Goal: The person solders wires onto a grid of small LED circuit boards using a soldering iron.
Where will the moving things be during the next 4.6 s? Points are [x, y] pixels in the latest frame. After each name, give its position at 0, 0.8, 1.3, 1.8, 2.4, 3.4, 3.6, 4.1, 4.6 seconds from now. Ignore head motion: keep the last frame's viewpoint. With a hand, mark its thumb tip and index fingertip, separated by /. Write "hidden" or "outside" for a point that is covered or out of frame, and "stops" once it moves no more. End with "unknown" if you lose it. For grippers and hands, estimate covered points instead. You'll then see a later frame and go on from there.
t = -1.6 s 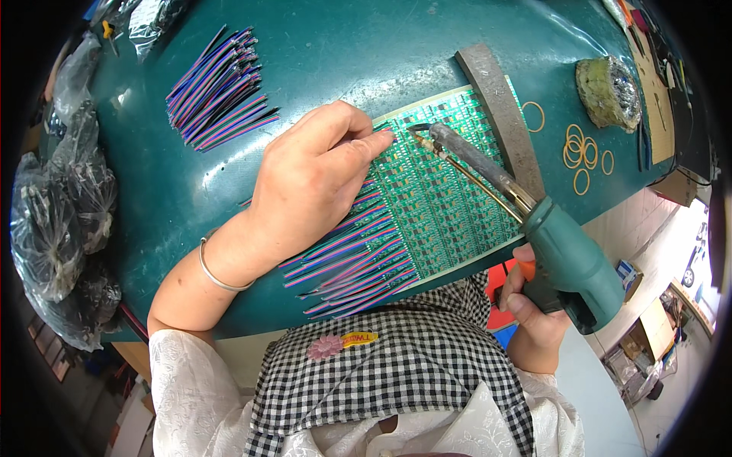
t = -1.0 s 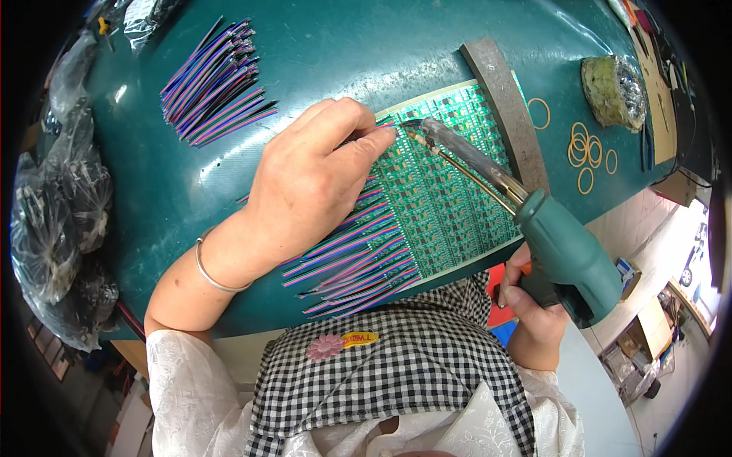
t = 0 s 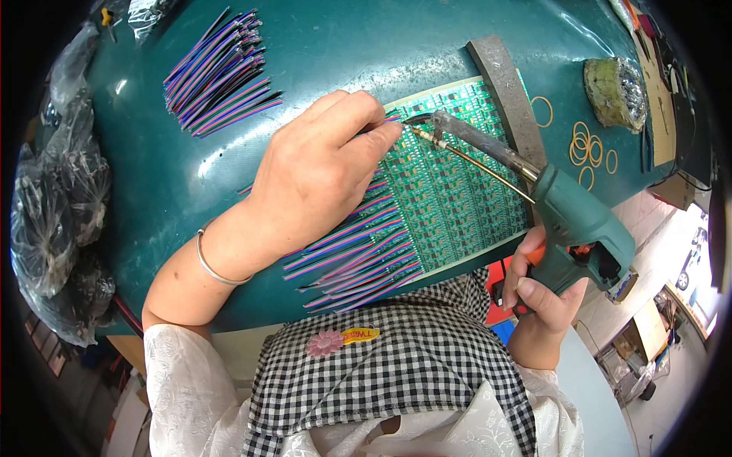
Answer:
green soldering gun: [566, 206] [620, 192] [607, 210] [566, 240] [539, 241] [548, 232] [551, 232] [553, 234] [571, 231]
right hand: [522, 283]/[534, 230] [581, 256]/[582, 209] [553, 252]/[569, 226] [533, 253]/[554, 222] [490, 282]/[497, 266] [497, 286]/[518, 244] [503, 286]/[525, 243] [503, 289]/[524, 241] [514, 292]/[532, 243]

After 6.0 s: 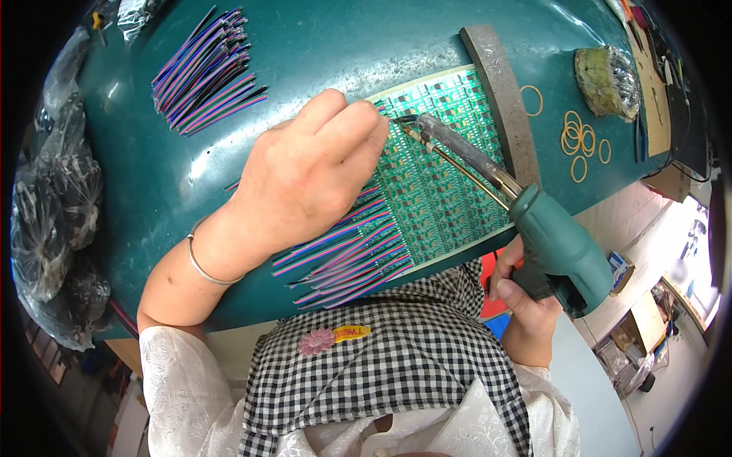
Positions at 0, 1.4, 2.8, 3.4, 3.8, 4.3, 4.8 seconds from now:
green soldering gun: [544, 225] [592, 227] [547, 236] [553, 235] [548, 235] [555, 237] [566, 236]
multicolored ribbon wire: [228, 114] [258, 94] [382, 123] stops
left hand: [351, 152]/[380, 123] [246, 96]/[240, 91] [362, 162]/[378, 134] [354, 163]/[385, 134] [363, 165]/[378, 136] [366, 163]/[372, 146] [369, 164]/[366, 158]
right hand: [496, 283]/[518, 234] [531, 286]/[551, 219] [494, 289]/[516, 242] [505, 291]/[522, 239] [498, 289]/[521, 231] [505, 293]/[524, 235] [511, 294]/[526, 244]

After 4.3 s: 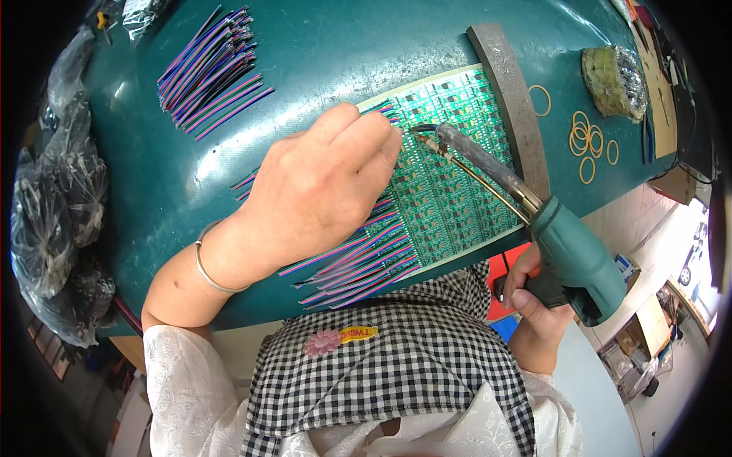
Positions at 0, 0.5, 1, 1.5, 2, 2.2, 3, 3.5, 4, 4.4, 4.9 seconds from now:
green soldering gun: [563, 238] [573, 237] [554, 240] [567, 233] [555, 232] [561, 230] [567, 228] [569, 230] [568, 233] [568, 234] [587, 228]
left hand: [375, 162]/[380, 145] [377, 163]/[374, 157] [378, 159]/[369, 166] [377, 164]/[371, 163] [381, 158]/[374, 164] [382, 158]/[376, 163] [372, 169]/[395, 132] [379, 161]/[382, 149] [374, 167]/[397, 131] stops
right hand: [512, 294]/[531, 236] [518, 295]/[533, 245] [504, 293]/[533, 229] [516, 295]/[533, 240] [505, 296]/[527, 244] [507, 295]/[526, 241] [514, 289]/[531, 235] [514, 291]/[532, 238] [517, 291]/[533, 241] [517, 294]/[535, 242] [531, 291]/[545, 231]

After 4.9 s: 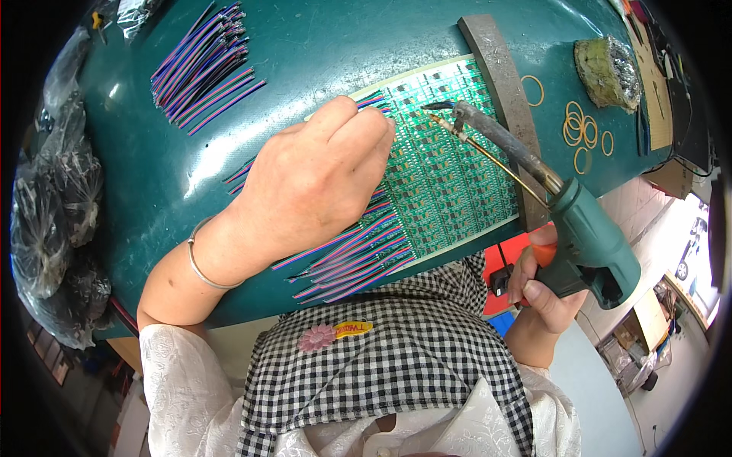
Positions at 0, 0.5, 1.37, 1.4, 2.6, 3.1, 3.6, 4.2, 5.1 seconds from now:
green soldering gun: [582, 219] [673, 214] [666, 256] [664, 261] [554, 249] [585, 241] [556, 250] [564, 253] [563, 251]
multicolored ribbon wire: [226, 107] [226, 107] [257, 88] [256, 88] [384, 129] [385, 128] [387, 128] [390, 129] [393, 126]
left hand: [363, 163]/[388, 125] [346, 158]/[373, 123] [255, 87]/[249, 85] [253, 84]/[248, 80] [357, 161]/[389, 139] [361, 163]/[388, 138] [361, 162]/[391, 139] [365, 168]/[391, 141] [364, 175]/[390, 140]
right hand: [526, 284]/[539, 224] [640, 233]/[644, 191] [606, 271]/[645, 242] [601, 279]/[641, 246] [496, 296]/[519, 254] [526, 294]/[537, 254] [505, 290]/[525, 269] [512, 296]/[532, 253] [504, 297]/[528, 250]

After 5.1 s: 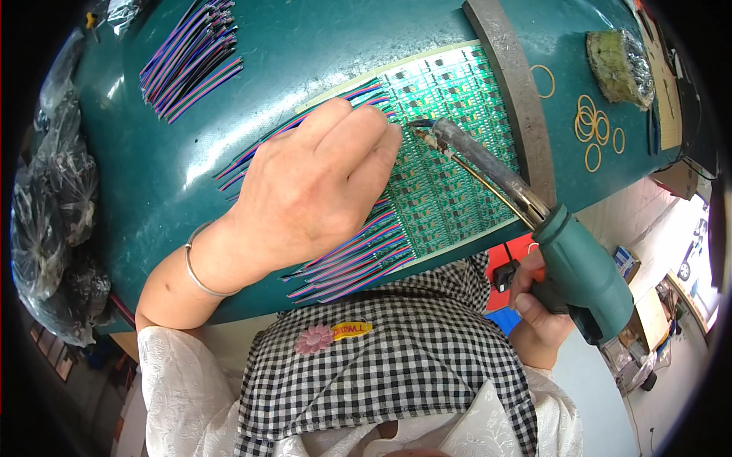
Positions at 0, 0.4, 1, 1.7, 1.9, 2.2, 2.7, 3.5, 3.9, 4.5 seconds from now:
green soldering gun: [571, 249] [570, 243] [561, 249] [566, 247] [559, 248] [595, 243] [600, 239] [594, 237] [571, 250] [550, 237]
multicolored ribbon wire: [206, 94] [206, 94] [206, 94] [206, 94] [206, 94] [206, 94] [206, 94] [265, 70] [388, 126] [385, 125]
left hand: [361, 168]/[388, 131] [365, 167]/[389, 132] [361, 171]/[387, 133] [362, 169]/[386, 132] [362, 171]/[385, 131] [363, 174]/[386, 133] [333, 171]/[361, 139] [265, 83]/[260, 65] [369, 152]/[397, 138] [370, 160]/[384, 138]
right hand: [508, 296]/[534, 247] [508, 295]/[538, 242] [503, 291]/[528, 263] [507, 292]/[533, 250] [503, 290]/[529, 253] [532, 301]/[546, 238] [536, 300]/[553, 230] [534, 293]/[555, 226] [516, 306]/[536, 247] [503, 292]/[518, 245]

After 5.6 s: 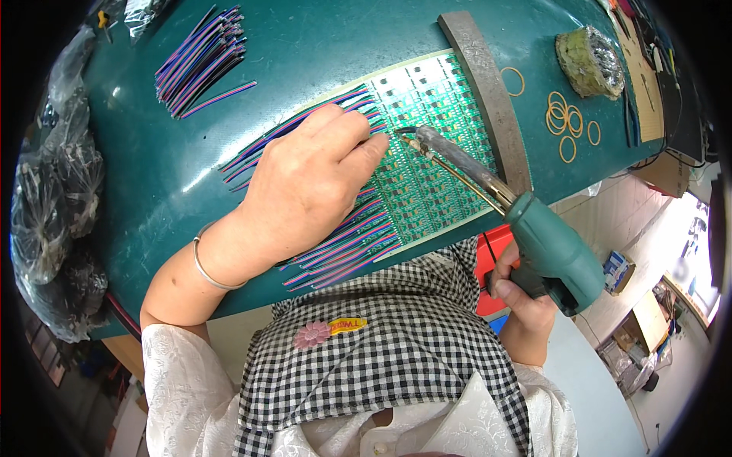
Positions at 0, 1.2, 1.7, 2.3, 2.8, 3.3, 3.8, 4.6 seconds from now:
green soldering gun: [539, 232] [544, 236] [539, 237] [559, 231] [576, 231] [570, 232] [549, 248] [536, 242]
multicolored ribbon wire: [377, 129] [380, 129] [380, 129] [381, 126] [327, 146] stops
multicolored ribbon wire: [218, 97] [218, 97] [218, 97] [218, 97] [250, 93] [286, 91] [384, 139] [385, 139]
left hand: [361, 164]/[376, 141] [366, 167]/[375, 144] [365, 168]/[376, 143] [365, 168]/[374, 146] [286, 117]/[293, 105] [289, 102]/[284, 92] [367, 166]/[384, 146] [361, 171]/[386, 148]
right hand: [493, 285]/[514, 232] [496, 288]/[510, 248] [493, 289]/[513, 233] [508, 289]/[524, 228] [523, 283]/[541, 225] [516, 287]/[537, 228] [499, 300]/[516, 247] [495, 290]/[505, 259]

